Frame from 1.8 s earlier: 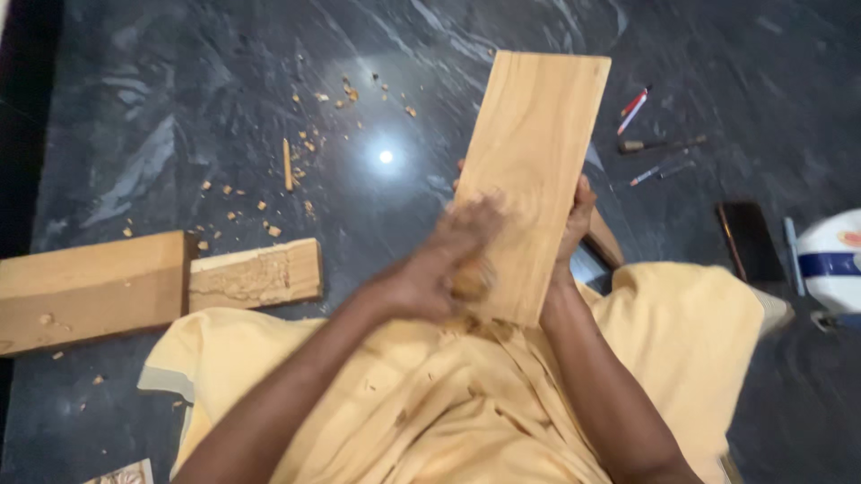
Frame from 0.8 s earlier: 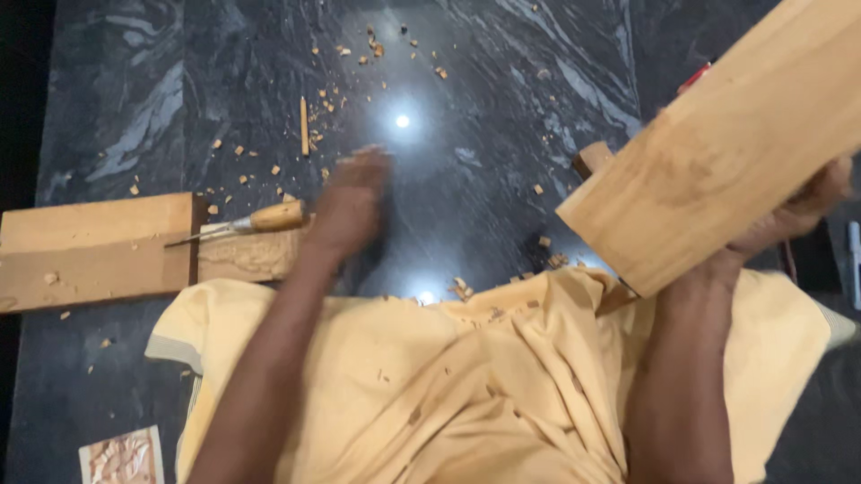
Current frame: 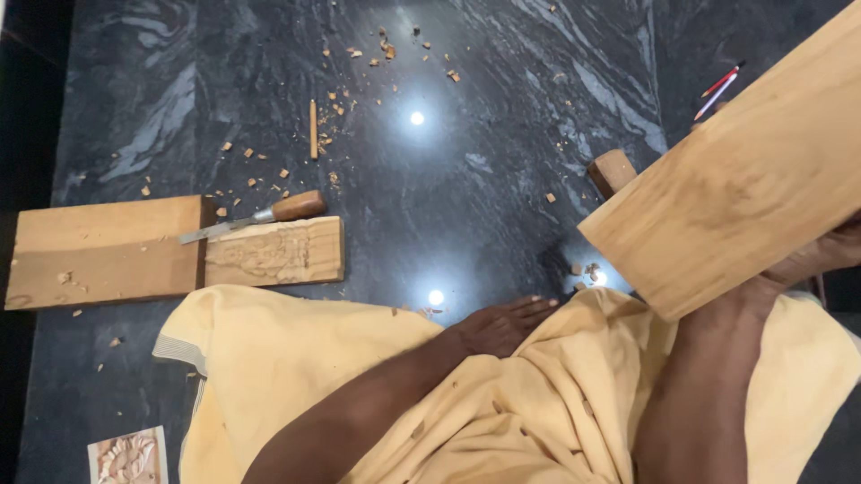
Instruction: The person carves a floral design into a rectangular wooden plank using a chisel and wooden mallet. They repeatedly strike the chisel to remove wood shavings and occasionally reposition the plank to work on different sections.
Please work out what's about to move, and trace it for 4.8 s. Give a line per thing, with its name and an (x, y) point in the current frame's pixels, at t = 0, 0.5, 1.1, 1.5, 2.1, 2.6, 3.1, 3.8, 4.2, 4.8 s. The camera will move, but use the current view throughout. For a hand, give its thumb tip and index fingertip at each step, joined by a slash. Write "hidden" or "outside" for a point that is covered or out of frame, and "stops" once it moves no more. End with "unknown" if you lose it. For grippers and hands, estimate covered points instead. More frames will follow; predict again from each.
wooden plank with floral carving: (753, 175) (657, 144) (464, 189) (465, 224) (447, 229) stops
chisel with wooden handle: (257, 218) (257, 218) (257, 218) (257, 218) (272, 204) (274, 199) (428, 203) (445, 233) (446, 236) (462, 241)
wooden club mallet: (635, 204) (635, 204) (635, 204) (635, 204) (635, 204) (654, 194) (702, 162) (688, 212) (704, 257) (625, 232)
left hand: (535, 331)/(562, 305) (492, 228)/(452, 190) (443, 324)/(420, 305) (357, 258)/(343, 262) (311, 189)/(305, 161) (304, 180)/(306, 159) (478, 185)/(472, 135) (514, 229)/(499, 203) (505, 231)/(498, 212) (524, 241)/(522, 223)
right hand: (857, 182)/(790, 149) (705, 167)/(671, 166) (457, 226)/(433, 161) (460, 266)/(436, 198) (570, 201)/(581, 155) (647, 212)/(676, 187) (673, 185)/(679, 185) (663, 234)/(677, 227) (672, 233)/(681, 231) (600, 252)/(621, 240)

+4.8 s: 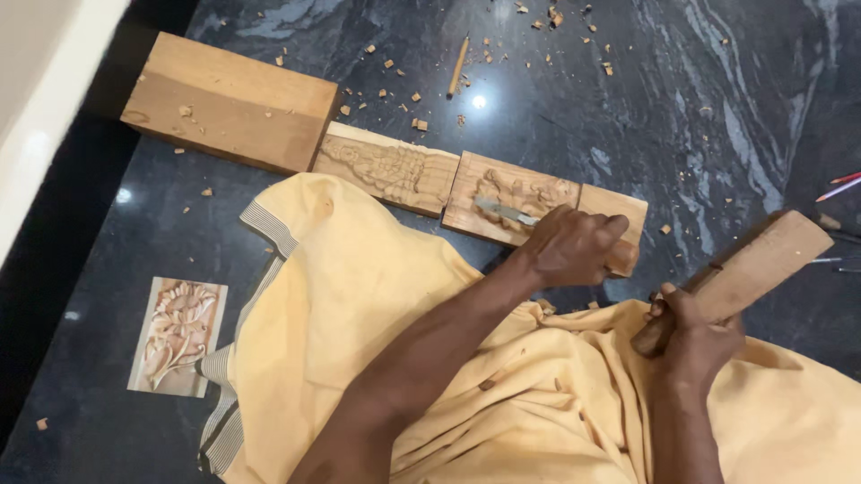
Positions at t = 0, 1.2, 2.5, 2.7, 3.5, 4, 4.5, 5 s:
chisel with wooden handle: (554, 230) (535, 207) (552, 202) (545, 194) (540, 195) (542, 193) (533, 191) (582, 193)
wooden club mallet: (737, 280) (637, 245) (725, 254) (738, 250) (667, 226) (717, 240) (640, 225) (707, 233)
left hand: (596, 255)/(604, 237) (576, 219)/(590, 186) (608, 206)/(616, 206) (590, 202)/(597, 174) (583, 203)/(599, 181) (582, 197)/(597, 176) (576, 200)/(585, 183) (629, 202)/(631, 195)
right hand: (668, 292)/(693, 288) (614, 276)/(637, 263) (654, 271)/(689, 256) (668, 272)/(708, 258) (621, 255)/(649, 237) (629, 251)/(647, 240) (608, 252)/(636, 232) (647, 252)/(669, 244)

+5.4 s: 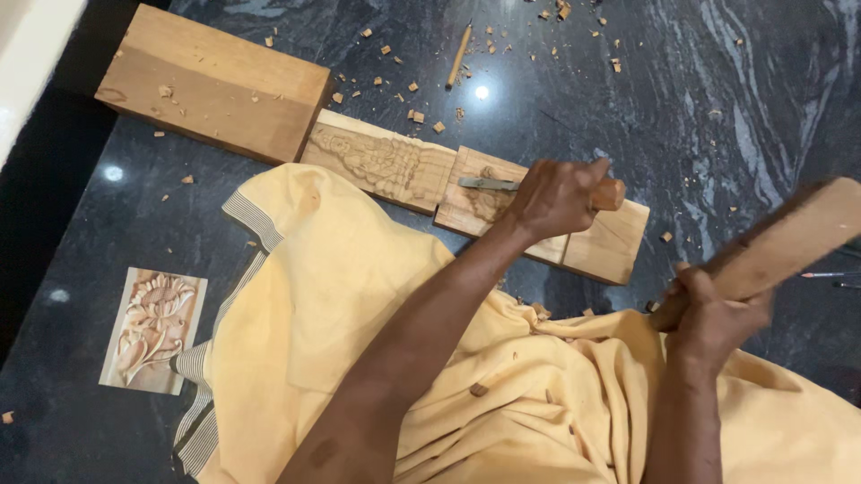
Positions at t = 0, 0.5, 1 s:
wooden club mallet: (764, 255) (763, 239) (638, 223)
right hand: (691, 267)/(730, 260) (646, 249)/(674, 235) (602, 255)/(632, 238)

